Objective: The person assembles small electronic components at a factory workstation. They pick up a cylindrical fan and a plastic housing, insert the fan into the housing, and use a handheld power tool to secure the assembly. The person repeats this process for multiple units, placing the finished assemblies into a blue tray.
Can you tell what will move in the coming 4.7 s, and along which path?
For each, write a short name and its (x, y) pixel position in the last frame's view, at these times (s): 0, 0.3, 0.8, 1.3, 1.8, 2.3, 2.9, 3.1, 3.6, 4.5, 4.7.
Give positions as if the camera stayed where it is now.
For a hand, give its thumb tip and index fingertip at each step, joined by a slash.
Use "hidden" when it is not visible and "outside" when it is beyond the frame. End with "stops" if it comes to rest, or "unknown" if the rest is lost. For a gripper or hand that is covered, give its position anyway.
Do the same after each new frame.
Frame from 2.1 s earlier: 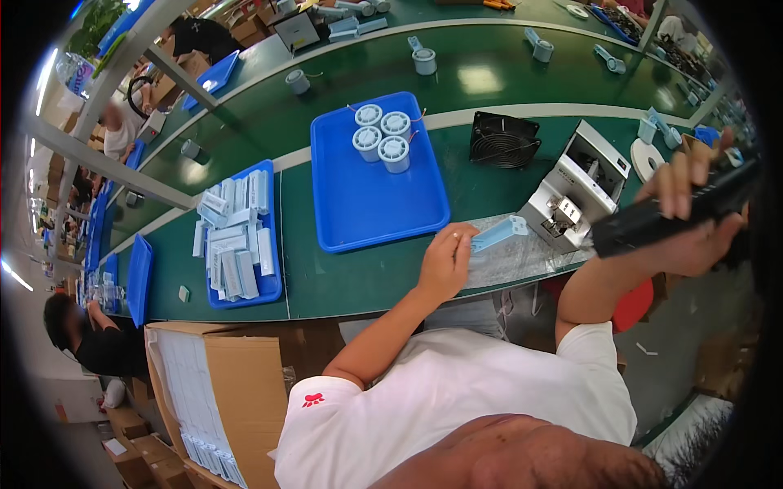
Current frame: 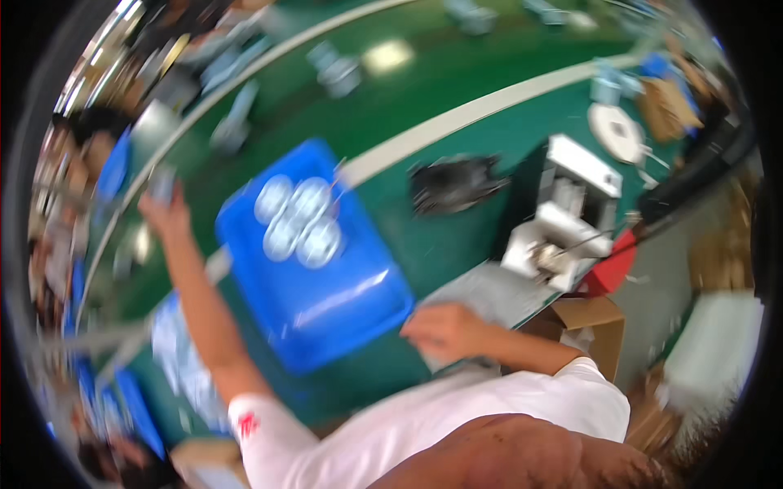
light blue cylindrical fan head: (163, 186) (170, 282) (317, 423) (299, 448) (317, 419) (350, 398) (344, 386) (348, 394) (341, 396) (344, 384) (348, 384)
light blue plastic handle housing: hidden hidden (235, 394) (231, 392) (315, 337) (361, 328) (369, 337) (362, 345) (370, 386) (363, 381) (363, 384)
left hand: (151, 183)/(155, 175) (145, 284)/(152, 263) (326, 417)/(305, 385) (281, 435)/(289, 416) (305, 392)/(319, 386) (348, 370)/(350, 358) (359, 367)/(342, 354) (367, 373)/(348, 360) (371, 377)/(345, 365) (382, 368)/(344, 356) (381, 365)/(345, 355)
right hand: (416, 339)/(407, 333) (394, 332)/(384, 331) (262, 358)/(243, 359) (246, 400)/(238, 401) (323, 338)/(299, 311) (365, 334)/(344, 322) (397, 346)/(376, 310) (378, 340)/(356, 310) (385, 388)/(355, 349) (373, 388)/(356, 365) (373, 390)/(356, 369)

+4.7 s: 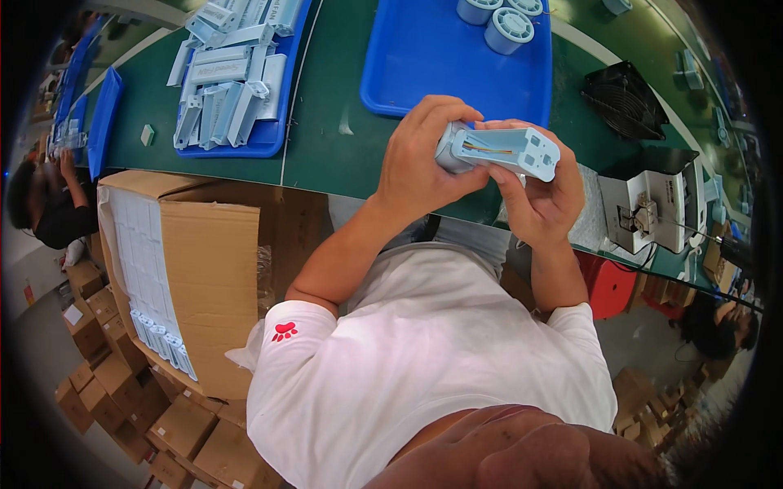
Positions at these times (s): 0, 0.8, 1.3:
light blue cylindrical fan head: (454, 148) (528, 167) hidden
light blue plastic handle housing: (507, 149) (587, 197) (587, 212)
left hand: (485, 164)/(476, 119) (535, 204)/(558, 167) (555, 190)/(572, 171)
right hand: (490, 171)/(517, 127) (534, 191)/(562, 156) (545, 203)/(566, 175)

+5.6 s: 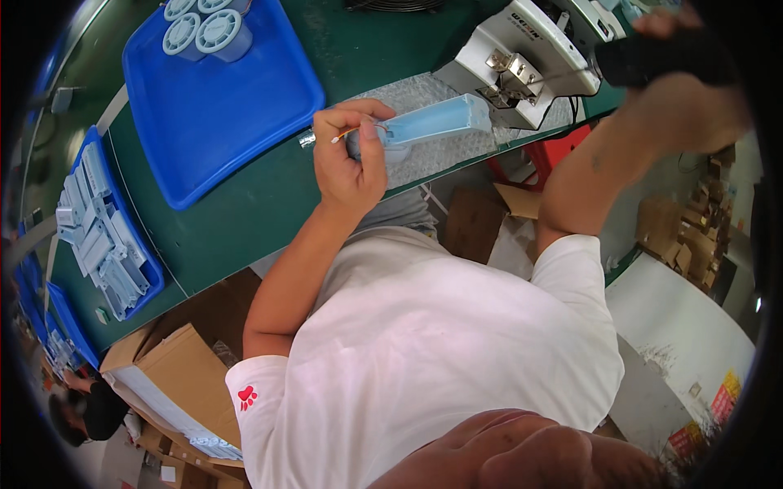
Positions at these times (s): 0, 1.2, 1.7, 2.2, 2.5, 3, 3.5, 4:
black electric screwdriver: hidden hidden hidden (664, 62) (672, 133) (620, 82) (617, 111) (671, 80)

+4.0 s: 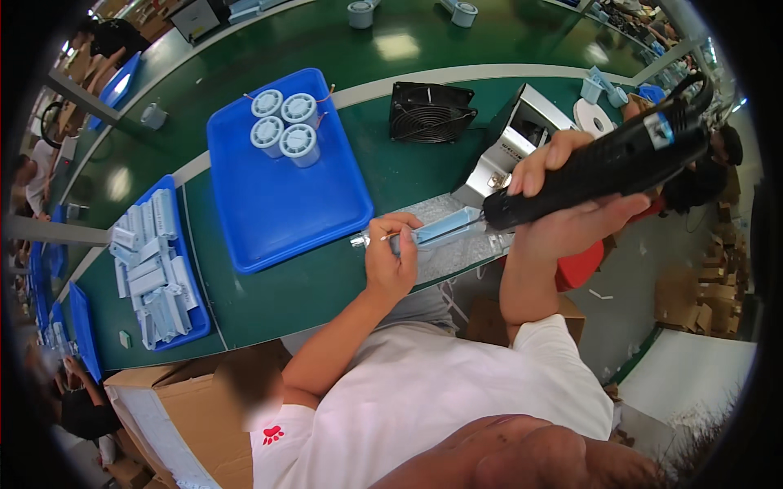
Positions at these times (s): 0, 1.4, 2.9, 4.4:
black electric screwdriver: (599, 165) (508, 197) (649, 242) (666, 161)
light blue cylindrical fan head: (400, 244) (412, 251) (338, 247) (218, 71)
light blue plastic handle housing: (445, 227) (464, 236) (356, 204) (204, 60)
light blue cylindrical fan head: (153, 116) (153, 116) (153, 116) (188, 136)
left hand: (404, 231)/(402, 230) (414, 234)/(409, 232) (306, 226)/(307, 224) (161, 130)/(168, 129)
right hand: (665, 233)/(624, 112) (676, 209)/(638, 156) (674, 190)/(648, 119) (396, 239)/(388, 233)

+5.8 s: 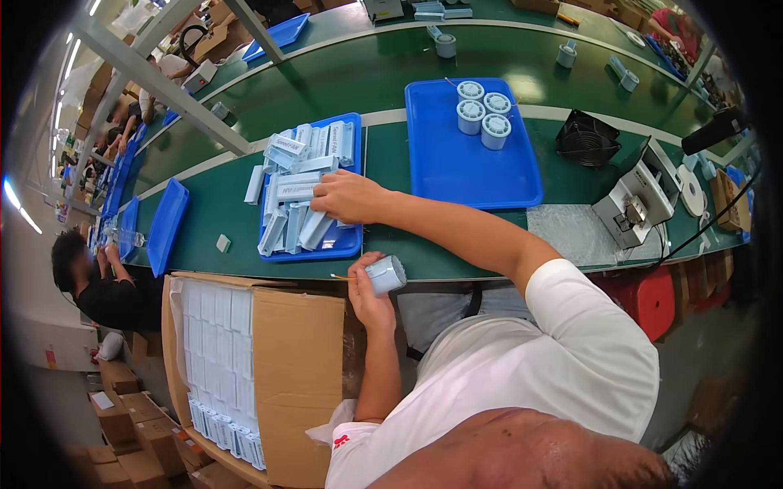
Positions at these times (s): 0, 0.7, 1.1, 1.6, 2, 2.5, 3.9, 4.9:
light blue cylindrical fan head: (385, 275) (484, 192) (492, 185) (488, 183) (485, 181) (489, 188) (546, 211) (571, 220)
light blue plastic handle housing: (318, 226) (537, 178) (551, 157) (519, 170) (519, 168) (518, 175) (571, 205) (579, 205)
left hand: (356, 270)/(372, 259) (474, 181)/(475, 178) (499, 190)/(499, 182) (508, 207)/(486, 166) (512, 201)/(485, 158) (509, 206)/(489, 161) (554, 224)/(548, 213) (556, 206)/(558, 207)
right hand: (333, 211)/(319, 209) (547, 182)/(528, 169) (544, 173)/(547, 146) (513, 190)/(521, 155) (512, 191)/(519, 155) (512, 197)/(518, 164) (560, 222)/(567, 198) unknown

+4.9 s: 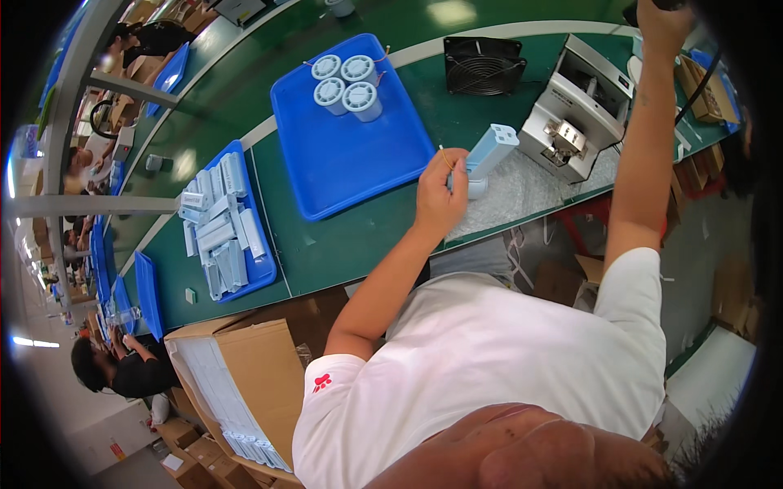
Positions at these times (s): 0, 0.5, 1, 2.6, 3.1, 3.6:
black electric screwdriver: hidden hidden (608, 97) (490, 99) (552, 89) (598, 78)
light blue plastic handle housing: (491, 150) (496, 149) (493, 155) (511, 173) (508, 165) (493, 156)
left hand: (460, 162)/(465, 160) (465, 167)/(468, 165) (466, 167)/(471, 166) (469, 172)/(484, 171) (464, 172)/(477, 171) (457, 167)/(472, 167)

